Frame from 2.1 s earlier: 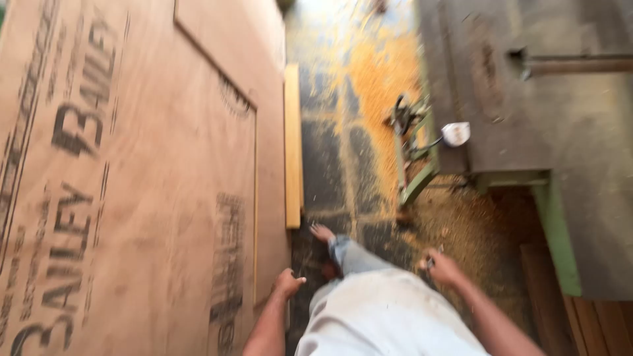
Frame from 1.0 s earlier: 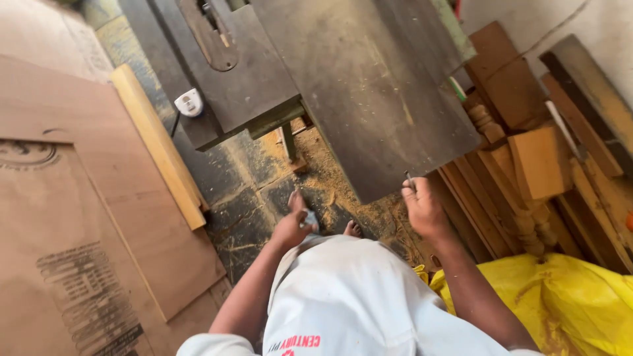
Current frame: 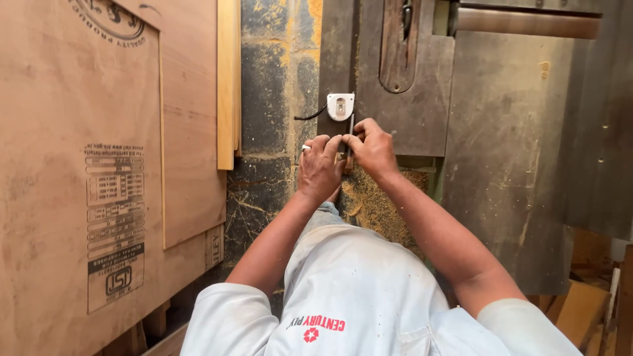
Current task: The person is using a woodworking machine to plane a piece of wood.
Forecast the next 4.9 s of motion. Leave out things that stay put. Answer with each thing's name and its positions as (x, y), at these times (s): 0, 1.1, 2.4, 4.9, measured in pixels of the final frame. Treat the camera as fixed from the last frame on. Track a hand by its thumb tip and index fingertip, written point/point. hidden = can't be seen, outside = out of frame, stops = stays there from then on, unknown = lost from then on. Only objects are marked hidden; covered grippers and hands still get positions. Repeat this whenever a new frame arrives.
long light wooden plank: hidden (413, 151) (410, 241) outside
left hand: (342, 162)/(335, 135) (382, 245)/(407, 248) (388, 336)/(396, 322) outside
right hand: (349, 137)/(357, 133) (414, 266)/(431, 239) outside/(413, 344) unknown

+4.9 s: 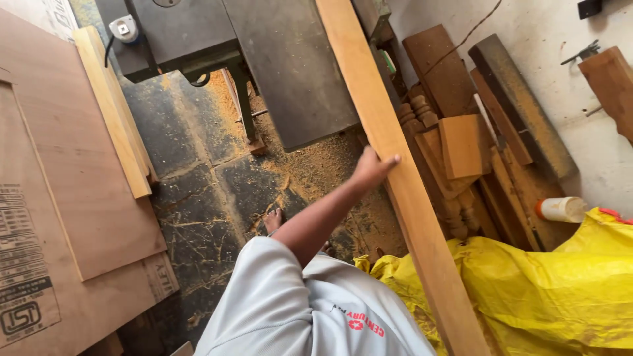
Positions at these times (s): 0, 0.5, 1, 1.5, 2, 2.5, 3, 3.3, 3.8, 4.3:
long light wooden plank: (394, 158) (384, 130) (368, 91) (349, 56) outside outside outside outside outside outside
left hand: (399, 155)/(381, 148) (389, 130)/(368, 81) (370, 87)/(347, 31) (353, 47)/outside outside outside (163, 28)/(122, 6) (166, 27)/(131, 7) (174, 39)/(143, 24) (159, 30)/(134, 19)

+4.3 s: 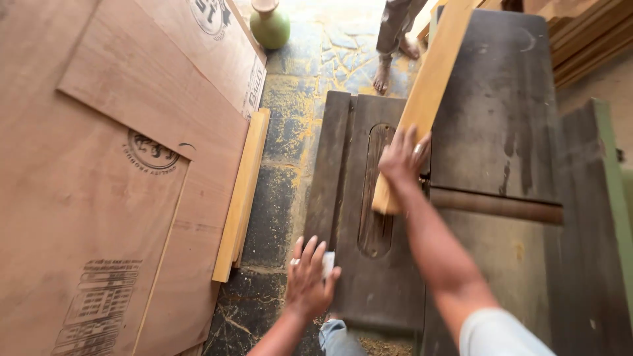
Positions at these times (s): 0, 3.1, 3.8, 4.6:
long light wooden plank: (435, 69) outside outside (574, 331)
left hand: (337, 270)/(321, 243) outside outside (577, 302)/(572, 236)
right hand: (388, 148)/(405, 127) outside outside outside

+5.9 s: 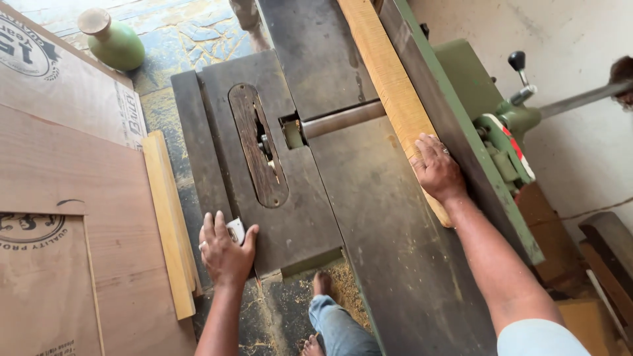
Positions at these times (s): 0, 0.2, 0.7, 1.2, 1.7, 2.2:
long light wooden plank: (386, 69) (386, 64) (380, 47) (365, 23) outside (256, 39)
left hand: (258, 227)/(217, 214) (258, 222)/(222, 210) (259, 213)/(226, 201) (260, 211)/(226, 198) (272, 219)/(239, 209) (258, 207)/(228, 196)
right hand: (413, 159)/(419, 141) (408, 142)/(413, 125) (394, 96)/(396, 81) (374, 46)/(375, 32) (340, 7)/outside (268, 131)/(275, 107)

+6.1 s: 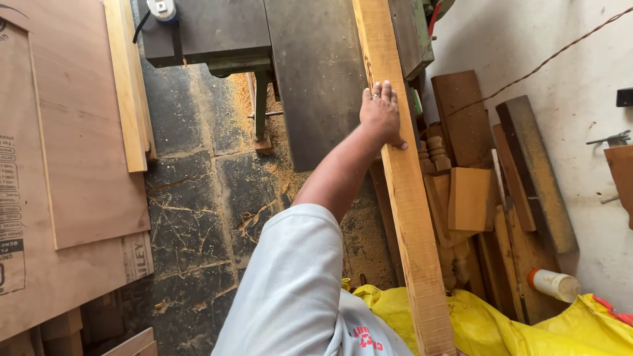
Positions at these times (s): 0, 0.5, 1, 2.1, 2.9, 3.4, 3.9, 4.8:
long light wooden plank: (399, 153) (394, 129) (384, 104) (370, 19) outside outside outside outside
left hand: (404, 153)/(391, 87) (403, 129)/(387, 64) (393, 97)/(379, 34) (377, 16)/outside outside (331, 7)/outside (198, 6)/outside (201, 8)/outside

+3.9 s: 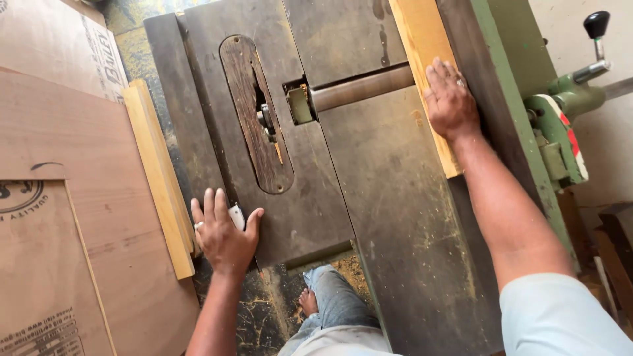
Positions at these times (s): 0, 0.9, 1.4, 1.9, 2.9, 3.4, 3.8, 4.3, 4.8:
long light wooden plank: (419, 30) outside outside (287, 150) (319, 272) outside outside outside outside
left hand: (262, 211)/(218, 191) (262, 205)/(230, 189) (263, 208)/(233, 189) (287, 257)/(263, 244) outside/(335, 341) outside outside outside outside
right hand: (430, 89)/(431, 66) outside outside (314, 275)/(326, 240) outside/(352, 353) outside outside outside outside

